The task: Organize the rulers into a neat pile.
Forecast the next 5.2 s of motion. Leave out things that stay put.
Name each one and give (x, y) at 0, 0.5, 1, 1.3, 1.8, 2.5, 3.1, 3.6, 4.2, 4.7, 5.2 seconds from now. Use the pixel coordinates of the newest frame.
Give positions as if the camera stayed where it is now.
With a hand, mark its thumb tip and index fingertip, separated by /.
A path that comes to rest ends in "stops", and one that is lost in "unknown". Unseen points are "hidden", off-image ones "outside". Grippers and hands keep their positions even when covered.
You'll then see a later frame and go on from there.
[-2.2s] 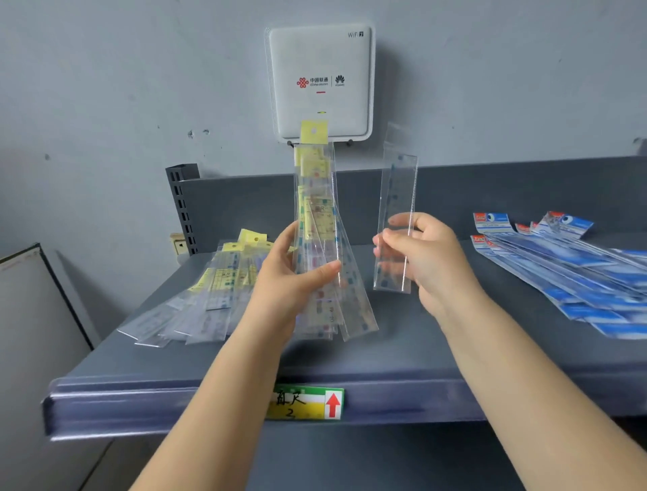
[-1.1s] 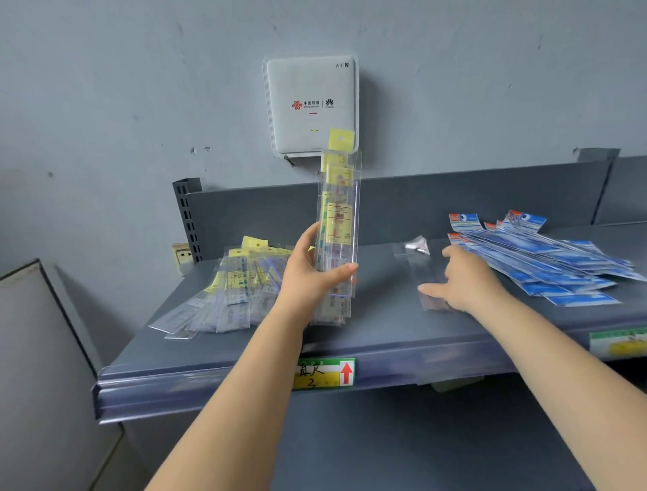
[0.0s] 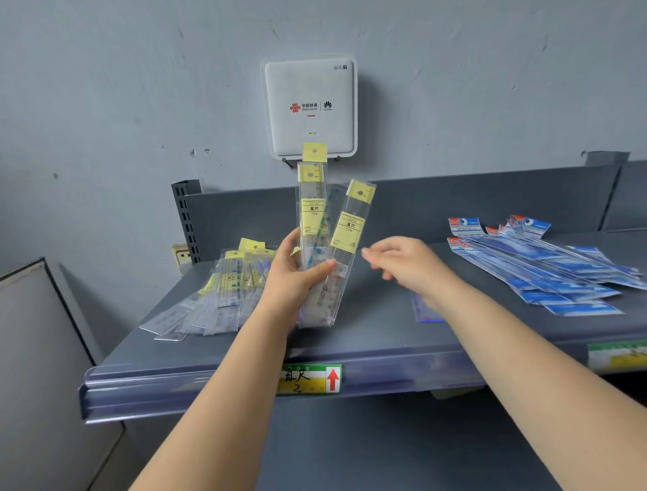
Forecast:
bunch of packaged rulers: (315, 233) (291, 229) (310, 248) (313, 245) (307, 243) (305, 239) (308, 244) (305, 246) (312, 241) (311, 239) (319, 248)
yellow-tagged ruler: (343, 251) (358, 288) (361, 309) (361, 309) (361, 309) (361, 309) (361, 309) hidden hidden hidden hidden
clear ruler in plastic sleeve: hidden (312, 228) (357, 230) (414, 284) hidden hidden hidden hidden hidden hidden hidden
yellow-tagged ruler: hidden hidden hidden (322, 244) (351, 247) hidden hidden hidden hidden hidden hidden
purple ruler in plastic sleeve: hidden hidden hidden hidden hidden (348, 242) (415, 275) (415, 275) hidden hidden hidden
yellow-tagged ruler: hidden hidden hidden hidden hidden hidden (325, 229) (358, 302) stops
left hand: (334, 265)/(310, 230) (311, 252)/(285, 229) (318, 256)/(304, 232) (327, 258)/(304, 229) (320, 255)/(301, 228) (316, 260)/(299, 226) (334, 261)/(305, 230) (320, 258)/(294, 230) (326, 263)/(305, 230) (327, 254)/(308, 234) (330, 259)/(316, 238)
right hand: (361, 249)/(366, 251) (361, 278)/(368, 273) (356, 241)/(354, 236) (414, 274)/(429, 270) (351, 241)/(343, 239) (347, 262)/(354, 255) (310, 287)/(330, 268) (325, 282)/(346, 256) (415, 284)/(424, 271) (322, 276)/(339, 269) (374, 268)/(389, 255)

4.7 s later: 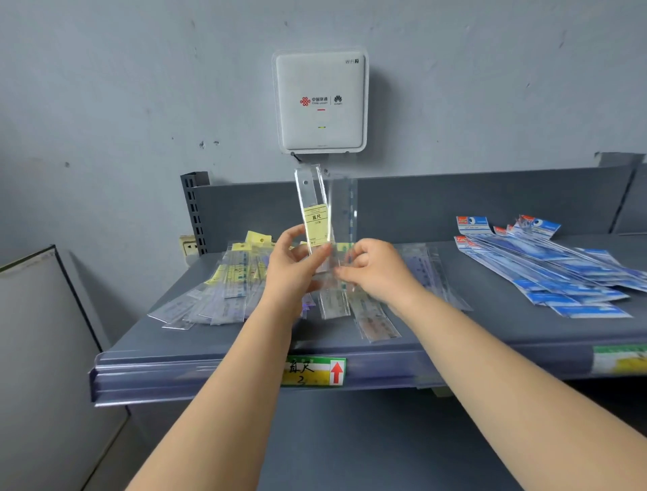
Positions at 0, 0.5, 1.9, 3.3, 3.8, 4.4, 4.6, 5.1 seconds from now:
bunch of packaged rulers: (246, 278) (246, 278) (249, 276) (275, 241) (278, 245) (296, 242) stops
purple ruler in plastic sleeve: hidden hidden hidden hidden (325, 244) (390, 241) (428, 236) (441, 278)
left hand: (334, 249)/(316, 228) (337, 253)/(324, 232) (243, 283)/(234, 252) (290, 253)/(270, 230) (297, 262)/(269, 226) (312, 262)/(259, 208) (315, 261)/(263, 207) (314, 262)/(265, 211)
right hand: (328, 270)/(345, 264) (381, 264)/(396, 251) (269, 285)/(274, 268) (292, 259)/(306, 236) (315, 263)/(312, 250) (382, 253)/(375, 243) (430, 258)/(427, 246) (313, 272)/(332, 250)

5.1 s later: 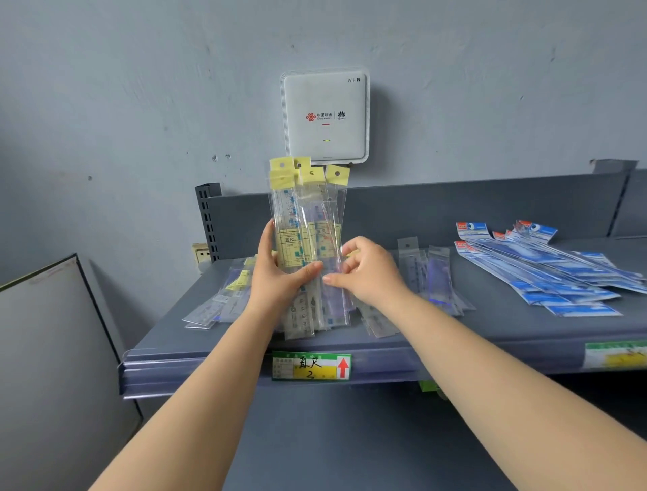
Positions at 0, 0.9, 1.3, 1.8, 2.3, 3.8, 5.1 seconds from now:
purple ruler in plastic sleeve: (332, 265) (432, 280) hidden hidden hidden hidden hidden
clear ruler in plastic sleeve: hidden (327, 262) (393, 244) hidden hidden hidden hidden
yellow-tagged ruler: hidden hidden (314, 248) (319, 249) (370, 270) (368, 291) hidden
yellow-tagged ruler: hidden hidden hidden hidden hidden (328, 240) (341, 237)
right hand: (320, 275)/(337, 255) (313, 280)/(336, 260) (384, 264)/(397, 254) (315, 276)/(339, 251) (359, 287)/(378, 264) (371, 269)/(389, 251) (334, 252)/(329, 247)

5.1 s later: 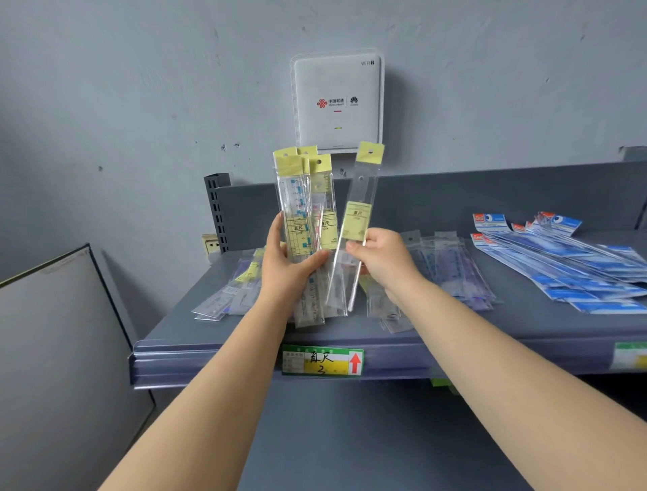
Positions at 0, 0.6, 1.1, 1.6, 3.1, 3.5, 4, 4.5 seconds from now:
bunch of packaged rulers: (306, 233) (322, 235) (316, 236) (323, 237) (312, 237) (324, 233) (320, 240) (316, 238)
purple ruler in plastic sleeve: hidden hidden hidden hidden (425, 234) (441, 251) (463, 275) (463, 275)
yellow-tagged ruler: hidden hidden hidden hidden hidden hidden (345, 241) (374, 270)
left hand: (329, 253)/(287, 213) (341, 255)/(297, 209) (322, 258)/(302, 213) (340, 252)/(308, 210) (322, 258)/(301, 217) (334, 259)/(312, 213) (334, 255)/(316, 215) (326, 248)/(309, 215)
right hand: (346, 243)/(341, 239) (306, 234)/(333, 232) (352, 239)/(354, 233) (386, 236)/(398, 232) (421, 229)/(415, 227) (386, 229)/(396, 227) (343, 242)/(343, 234) (373, 265)/(371, 263)

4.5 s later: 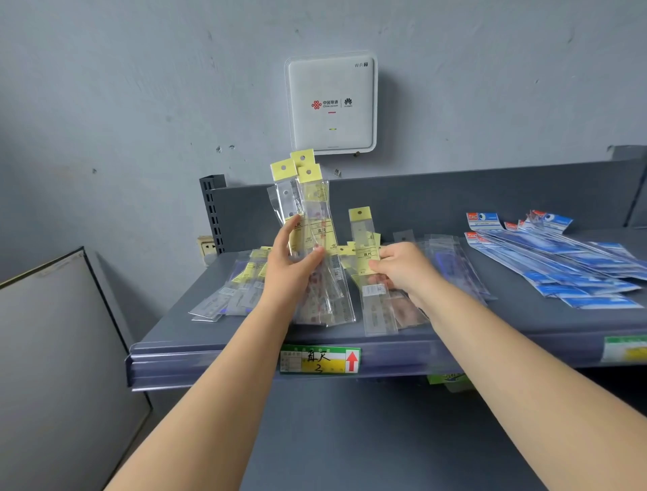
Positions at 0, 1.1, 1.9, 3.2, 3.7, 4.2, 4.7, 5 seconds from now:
bunch of packaged rulers: (312, 238) (329, 235) (319, 240) (346, 237) (317, 237) (323, 231) (330, 231) (350, 216)
yellow-tagged ruler: (370, 269) (383, 289) hidden hidden hidden hidden hidden hidden
yellow-tagged ruler: hidden (317, 235) (370, 215) hidden hidden hidden hidden hidden
yellow-tagged ruler: hidden hidden hidden (358, 232) (370, 226) hidden hidden hidden
yellow-tagged ruler: hidden hidden hidden hidden (323, 254) (342, 243) hidden hidden
purple ruler in plastic sleeve: hidden hidden hidden hidden hidden hidden (340, 250) (411, 228)
left hand: (322, 248)/(305, 215) (334, 252)/(317, 213) (330, 254)/(274, 214) (361, 257)/(323, 215) (329, 255)/(306, 221) (339, 247)/(314, 218) (345, 243)/(319, 215) (359, 240)/(345, 213)
right hand: (369, 265)/(367, 262) (445, 253)/(459, 238) (369, 249)/(370, 247) (419, 255)/(439, 230) (362, 263)/(372, 247) (334, 272)/(346, 256) (328, 278)/(344, 266) (404, 244)/(406, 235)

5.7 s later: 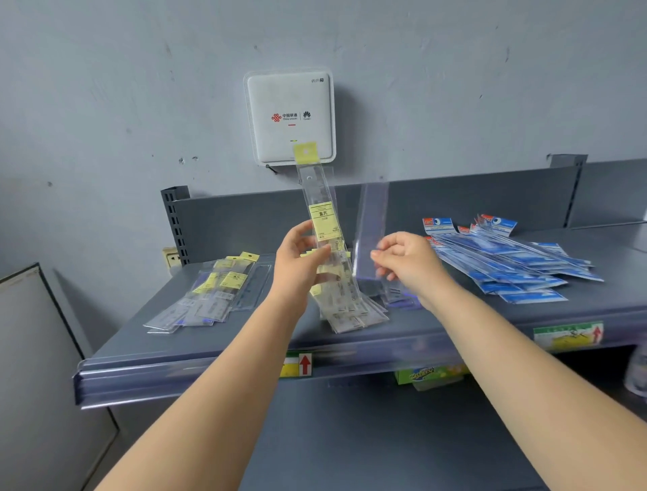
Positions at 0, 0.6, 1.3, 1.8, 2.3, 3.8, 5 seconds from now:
bunch of packaged rulers: (212, 294) (212, 294) (212, 294) (212, 294) (209, 292) (223, 292) (325, 241)
purple ruler in plastic sleeve: hidden (306, 237) (303, 247) (398, 275) (398, 275) (398, 275) hidden
clear ruler in plastic sleeve: hidden hidden hidden hidden (252, 287) hidden (361, 229)
left hand: (331, 248)/(320, 223) (314, 243)/(300, 226) (307, 246)/(294, 239) (296, 252)/(294, 244) (189, 269)/(192, 259) (215, 291)/(220, 274) (340, 260)/(314, 223)
right hand: (372, 255)/(378, 253) (341, 261)/(346, 259) (312, 270)/(317, 268) (392, 254)/(395, 246) (292, 293)/(299, 270) (223, 280)/(219, 274) (350, 232)/(344, 234)

